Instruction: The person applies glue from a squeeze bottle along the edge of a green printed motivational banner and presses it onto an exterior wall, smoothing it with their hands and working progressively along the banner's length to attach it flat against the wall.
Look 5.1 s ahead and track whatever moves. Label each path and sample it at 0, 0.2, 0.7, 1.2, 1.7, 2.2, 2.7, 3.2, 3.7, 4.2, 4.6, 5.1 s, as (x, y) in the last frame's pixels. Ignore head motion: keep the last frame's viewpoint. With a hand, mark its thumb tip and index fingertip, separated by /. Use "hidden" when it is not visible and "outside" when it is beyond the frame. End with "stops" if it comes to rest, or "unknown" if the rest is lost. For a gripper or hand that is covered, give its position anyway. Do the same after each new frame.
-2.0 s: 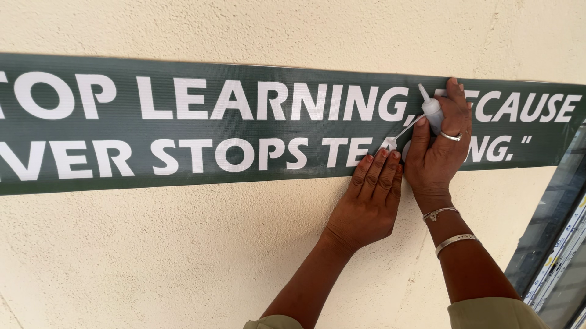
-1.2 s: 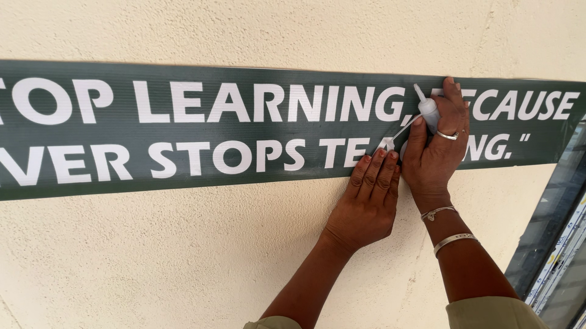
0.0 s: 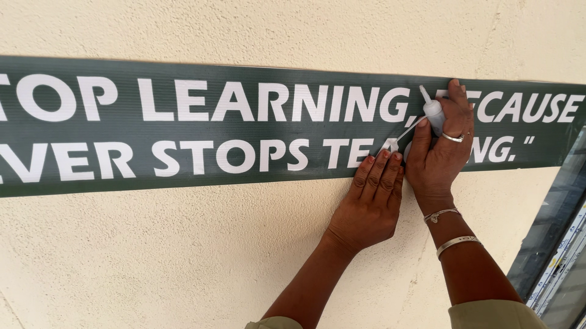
left hand: (400, 189)/(402, 160) (401, 189)/(402, 160) (404, 189)/(404, 159) (408, 189)/(408, 161) (411, 187)/(414, 158) (410, 188)/(412, 160) (406, 188)/(408, 161) stops
right hand: (426, 114)/(437, 100) (427, 116)/(437, 100) (429, 116)/(439, 100) (432, 116)/(442, 98) (422, 117)/(447, 99) (430, 120)/(445, 98) (438, 120)/(440, 98) (429, 115)/(436, 96) (423, 117)/(432, 95) (426, 119)/(435, 98) (427, 120)/(435, 98) (443, 120)/(444, 96)

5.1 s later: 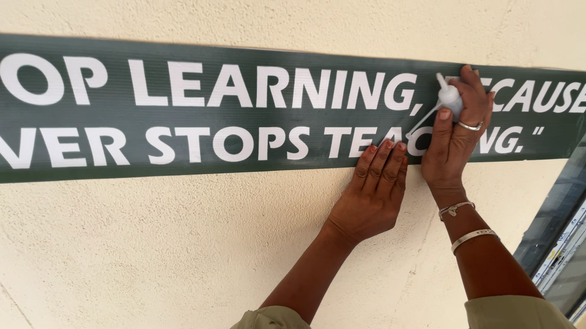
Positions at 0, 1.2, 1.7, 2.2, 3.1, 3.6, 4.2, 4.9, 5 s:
small white glue squeeze bottle: (450, 100) (503, 91) (525, 76) (499, 80) (480, 83) (471, 84) (466, 87) (461, 85) (460, 86)
left hand: (403, 179)/(407, 149) (447, 184)/(444, 141) (448, 190)/(438, 142) (446, 184)/(445, 143) (441, 194)/(438, 152) (440, 196)/(435, 155) (435, 196)/(428, 156) (430, 195)/(426, 156) (430, 195)/(426, 156)
right hand: (448, 108)/(449, 83) (507, 98)/(505, 77) (531, 82)/(527, 64) (499, 87)/(498, 68) (478, 90)/(480, 64) (470, 91)/(468, 68) (465, 94)/(467, 70) (459, 92)/(465, 67) (459, 93)/(463, 68)

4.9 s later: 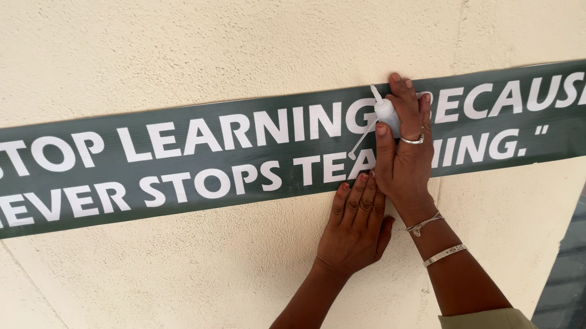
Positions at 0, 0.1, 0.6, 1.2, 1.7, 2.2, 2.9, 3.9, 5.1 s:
small white glue squeeze bottle: (386, 113) (386, 114) (384, 111) (398, 114) (415, 114) (407, 115) (467, 110) (508, 123) outside
left hand: (392, 219)/(382, 180) (392, 219)/(381, 180) (393, 219)/(381, 180) (394, 219)/(383, 180) (395, 218)/(384, 180) (391, 218)/(382, 180) (395, 217)/(389, 178) (447, 209)/(442, 166) (447, 192)/(446, 162)
right hand: (385, 121)/(388, 96) (384, 122)/(387, 96) (386, 119)/(383, 95) (396, 122)/(395, 97) (411, 121)/(414, 90) (406, 121)/(408, 93) (475, 116)/(474, 98) (525, 131)/(507, 110) outside

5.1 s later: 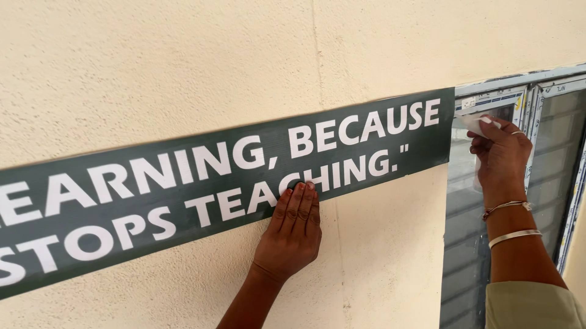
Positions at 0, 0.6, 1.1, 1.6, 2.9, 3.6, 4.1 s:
small white glue squeeze bottle: (479, 125) (491, 107) (490, 83) (487, 78) (483, 108) (474, 84) (461, 121)
right hand: (485, 116)/(486, 114) (489, 96)/(488, 100) (487, 74)/(486, 67) (487, 68)/(487, 61) (473, 101)/(475, 91) (464, 78)/(467, 72) (451, 117)/(466, 114)

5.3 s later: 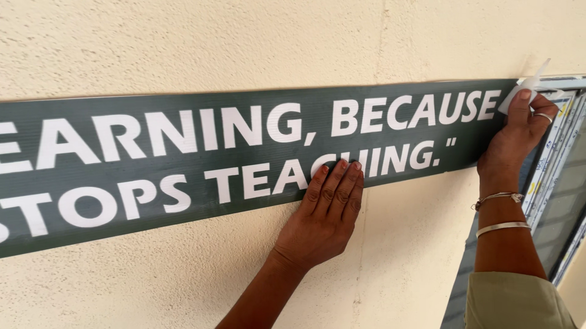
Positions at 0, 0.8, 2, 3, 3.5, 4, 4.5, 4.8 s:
small white glue squeeze bottle: (519, 94) (519, 107) (517, 99) (520, 100) (521, 103) (523, 104) (511, 123) (509, 133)
right hand: (530, 88)/(528, 97) (529, 104)/(525, 111) (528, 93)/(531, 99) (534, 93)/(535, 97) (531, 99)/(532, 103) (536, 99)/(532, 103) (525, 118)/(521, 120) (524, 129)/(521, 131)

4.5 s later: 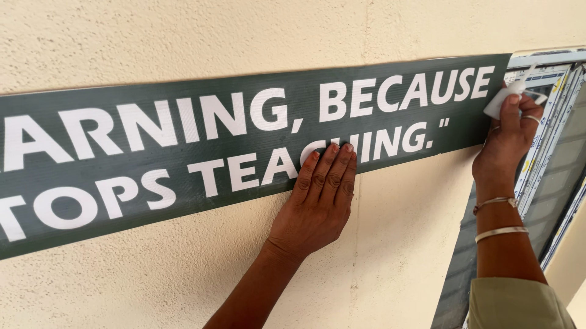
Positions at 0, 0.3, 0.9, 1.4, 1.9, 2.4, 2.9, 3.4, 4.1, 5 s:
small white glue squeeze bottle: (504, 99) (503, 109) (498, 131) (493, 149) (507, 101) (510, 102) (506, 120) (532, 151) hidden outside
left hand: (352, 192)/(350, 155) (352, 192)/(350, 155) (354, 193)/(351, 155) (352, 195)/(352, 156) (349, 194)/(349, 155) (349, 194)/(349, 154) (351, 195)/(350, 151) (336, 193)/(346, 148) outside outside
right hand: (519, 93)/(515, 95) (519, 104)/(515, 106) (510, 128)/(507, 127) (505, 142)/(504, 140) (518, 93)/(518, 96) (525, 93)/(523, 96) (519, 108)/(515, 115) (521, 150)/(517, 146) (325, 246)/(325, 237) outside

